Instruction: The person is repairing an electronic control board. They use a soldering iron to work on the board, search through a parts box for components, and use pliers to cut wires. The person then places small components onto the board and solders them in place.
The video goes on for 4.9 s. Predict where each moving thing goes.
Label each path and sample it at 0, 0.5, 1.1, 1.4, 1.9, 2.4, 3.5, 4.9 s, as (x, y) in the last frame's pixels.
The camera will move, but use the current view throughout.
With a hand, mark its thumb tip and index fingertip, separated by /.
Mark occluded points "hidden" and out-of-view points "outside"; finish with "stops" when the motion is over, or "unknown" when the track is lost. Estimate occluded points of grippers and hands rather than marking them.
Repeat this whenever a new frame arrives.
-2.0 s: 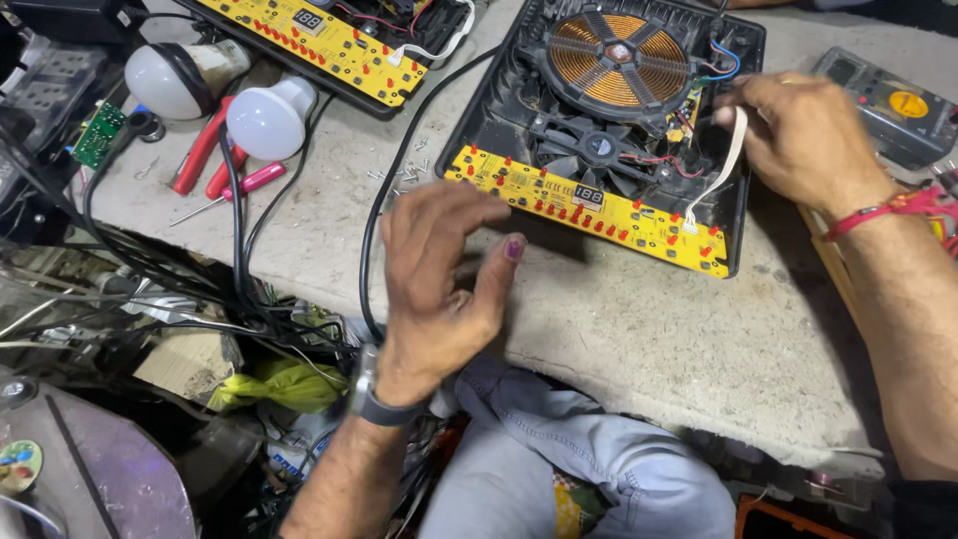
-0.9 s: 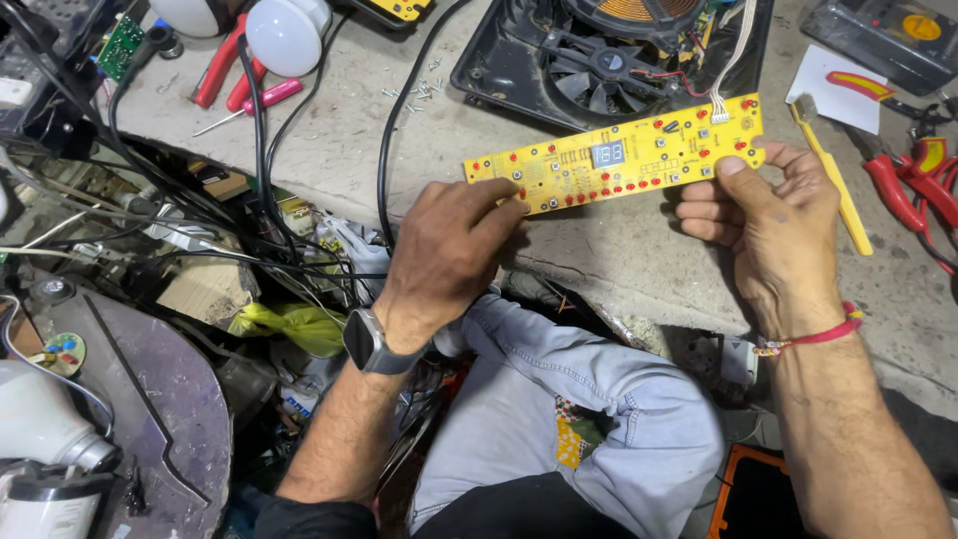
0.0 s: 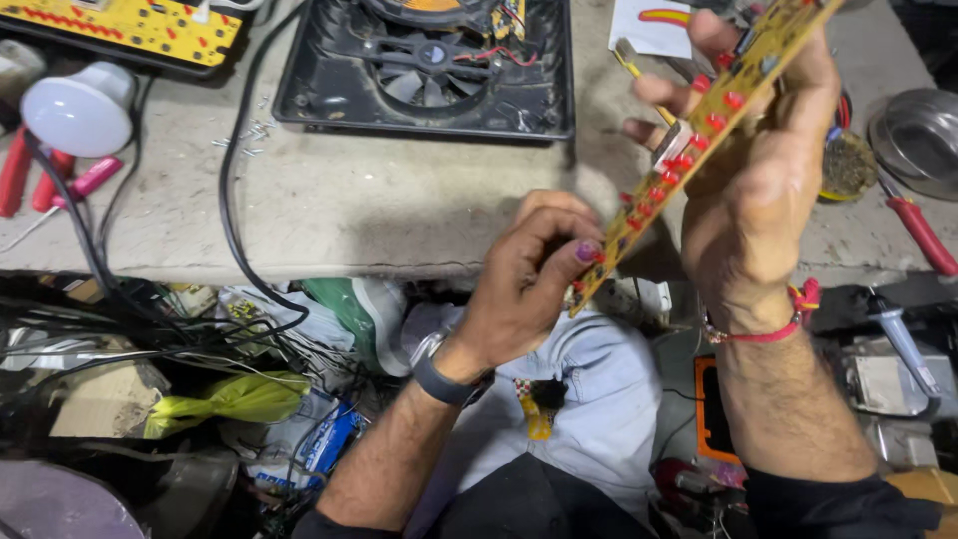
long yellow and green circuit board: (696, 147) (652, 201) (589, 217) (585, 222) (584, 234) (602, 232) (615, 217) (612, 216)
grey soldering iron: (895, 329) (895, 329) (895, 329) (895, 329) outside outside (836, 417) (831, 371)
left hand: (592, 249)/(592, 242) (630, 291)/(642, 270) (578, 301)/(589, 290) (584, 306)/(588, 300) (555, 318)/(575, 309) (536, 285)/(592, 302) (606, 298)/(639, 302) (603, 291)/(642, 292)
right hand: (704, 163)/(770, 51) (627, 152)/(694, 98) (744, 201)/(741, 189) outside/(873, 334) outside outside (855, 449)/(884, 431) (862, 406)/(881, 403)

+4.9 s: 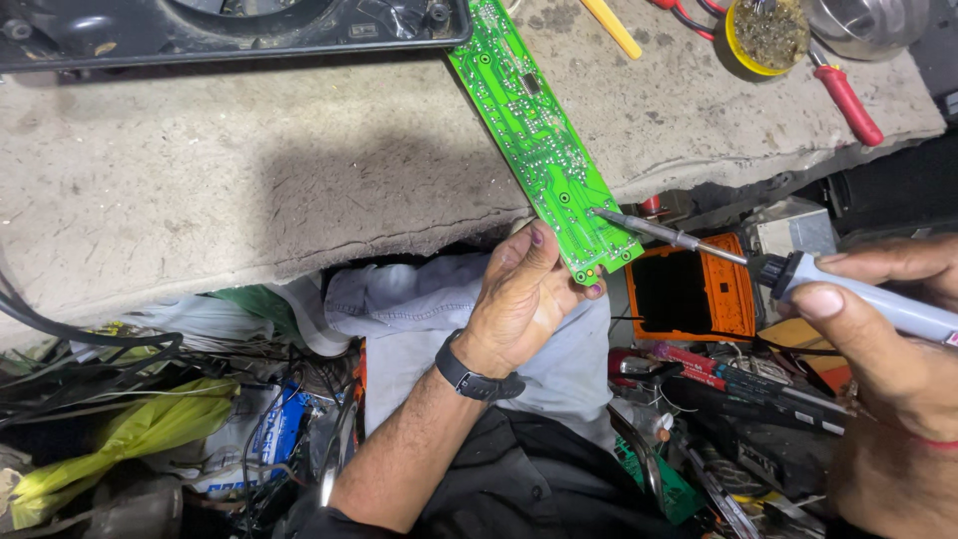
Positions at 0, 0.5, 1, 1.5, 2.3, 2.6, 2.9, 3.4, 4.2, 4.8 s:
grey soldering iron: (793, 277) (790, 287) (785, 280) (794, 259) (798, 247) (798, 249) (788, 256) (778, 260) (759, 259) (755, 266)
left hand: (540, 228)/(582, 218) (535, 225)/(578, 217) (533, 222)/(578, 215) (525, 218)/(582, 202) (543, 234)/(569, 220) (573, 244)/(571, 229) (558, 237)/(565, 230) (560, 245)/(561, 232) (550, 246)/(547, 225) (548, 247)/(543, 224)
right hand: (815, 302)/(829, 292) (788, 302)/(802, 290) (794, 311)/(805, 294) (801, 276)/(822, 268) (815, 252)/(818, 239) (825, 254)/(821, 246) (809, 266)/(812, 256) (801, 275)/(803, 265) (791, 278)/(796, 253) (774, 274)/(782, 261)

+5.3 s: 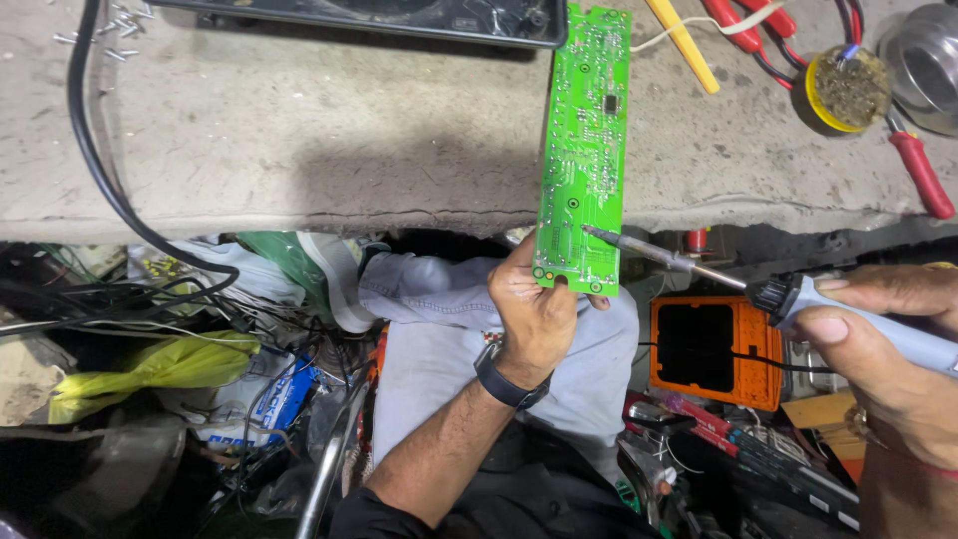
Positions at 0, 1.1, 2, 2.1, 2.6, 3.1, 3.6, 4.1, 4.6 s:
grey soldering iron: (796, 301) (788, 286) (786, 288) (786, 288) (800, 229) (793, 199) (792, 203) (794, 200) (789, 206)
left hand: (583, 250)/(594, 246) (564, 253)/(569, 241) (565, 251)/(581, 255) (565, 252)/(577, 245) (558, 246)/(569, 234) (569, 252)/(574, 233) (552, 262)/(578, 237) (551, 250)/(574, 248) (551, 245)/(572, 250)
right hand: (809, 317)/(806, 303) (804, 307)/(815, 282) (808, 314)/(819, 296) (812, 312)/(821, 294) (813, 229)/(802, 231) (787, 154)/(773, 189) (804, 175)/(792, 201) (797, 174)/(793, 217) (791, 183)/(783, 214)

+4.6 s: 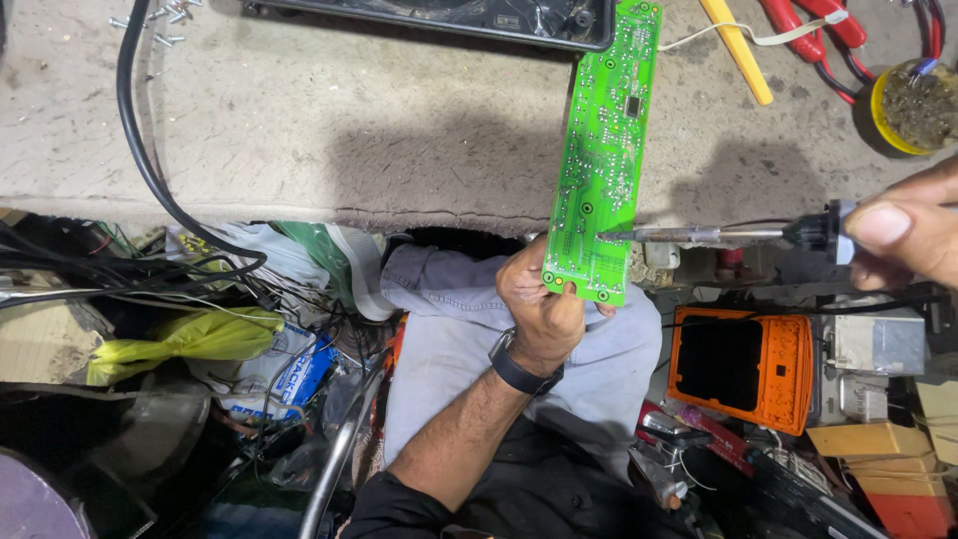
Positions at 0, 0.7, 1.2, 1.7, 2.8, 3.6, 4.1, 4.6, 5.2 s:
grey soldering iron: (835, 232) (799, 212) (798, 201) (790, 212) (801, 220) (819, 238) (817, 239) (812, 250) (819, 238)
left hand: (575, 258)/(596, 265) (581, 261)/(601, 252) (576, 247)/(591, 245) (577, 262)/(594, 263) (561, 247)/(575, 258) (581, 268)/(588, 249) (582, 255)/(587, 244) (586, 259)/(588, 245) (591, 256)/(596, 245)
right hand: (840, 208)/(828, 239) (797, 183)/(790, 190) (783, 208)/(779, 212) (777, 214)/(777, 215) (829, 218)/(827, 220) (823, 234)/(808, 236) (822, 221)/(816, 244) (835, 252)/(825, 259) (842, 218)/(825, 251)

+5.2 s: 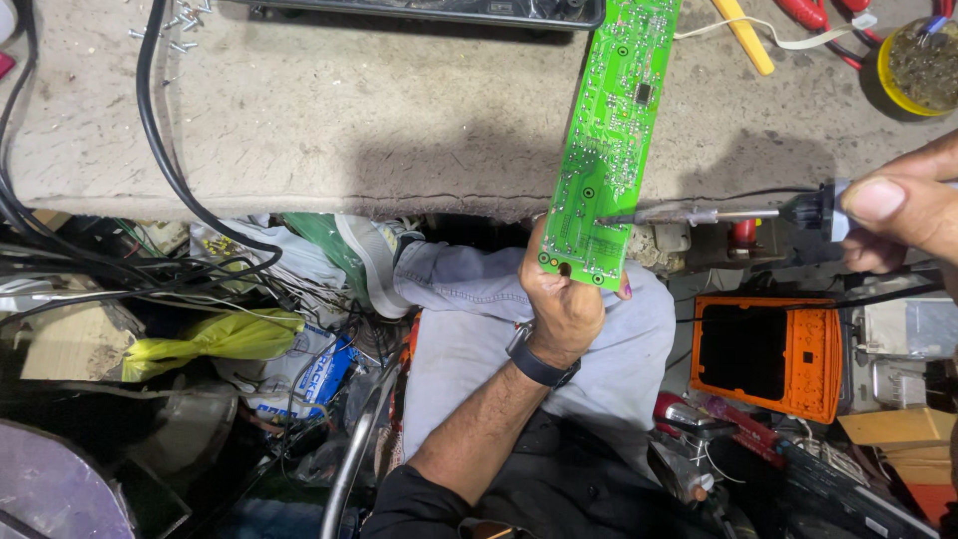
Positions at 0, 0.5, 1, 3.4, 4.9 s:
long yellow and green circuit board: (611, 138) (620, 139) (611, 134) (642, 126) (642, 126)
grey soldering iron: (831, 210) (810, 211) (814, 204) (935, 206) outside
tiny black component: hidden hidden hidden (335, 110) (324, 61)
left hand: (595, 236)/(600, 225) (594, 244)/(601, 224) (591, 239)/(591, 220) (323, 132)/(315, 125) unknown
right hand: (853, 187)/(838, 224) (843, 201)/(831, 220) (839, 194)/(834, 215) outside/(951, 247) outside

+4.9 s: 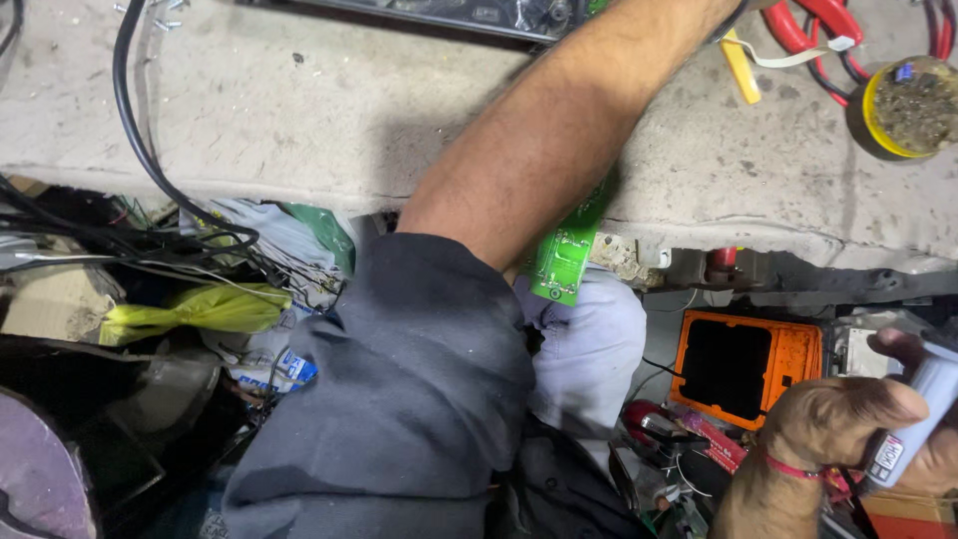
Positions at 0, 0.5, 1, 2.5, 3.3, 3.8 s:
long yellow and green circuit board: (576, 232) (576, 232) (576, 232) (543, 380) (542, 378) (717, 189)
grey soldering iron: (918, 407) (911, 418) (718, 251) (678, 424) (655, 398) (809, 298)
yellow toothbrush: hidden hidden hidden (477, 354) (405, 223) (329, 108)
right hand: (901, 402)/(947, 345) (896, 412)/(919, 350) (637, 295)/(724, 261) (656, 481)/(631, 421) (567, 446)/(660, 430) (700, 288)/(827, 277)

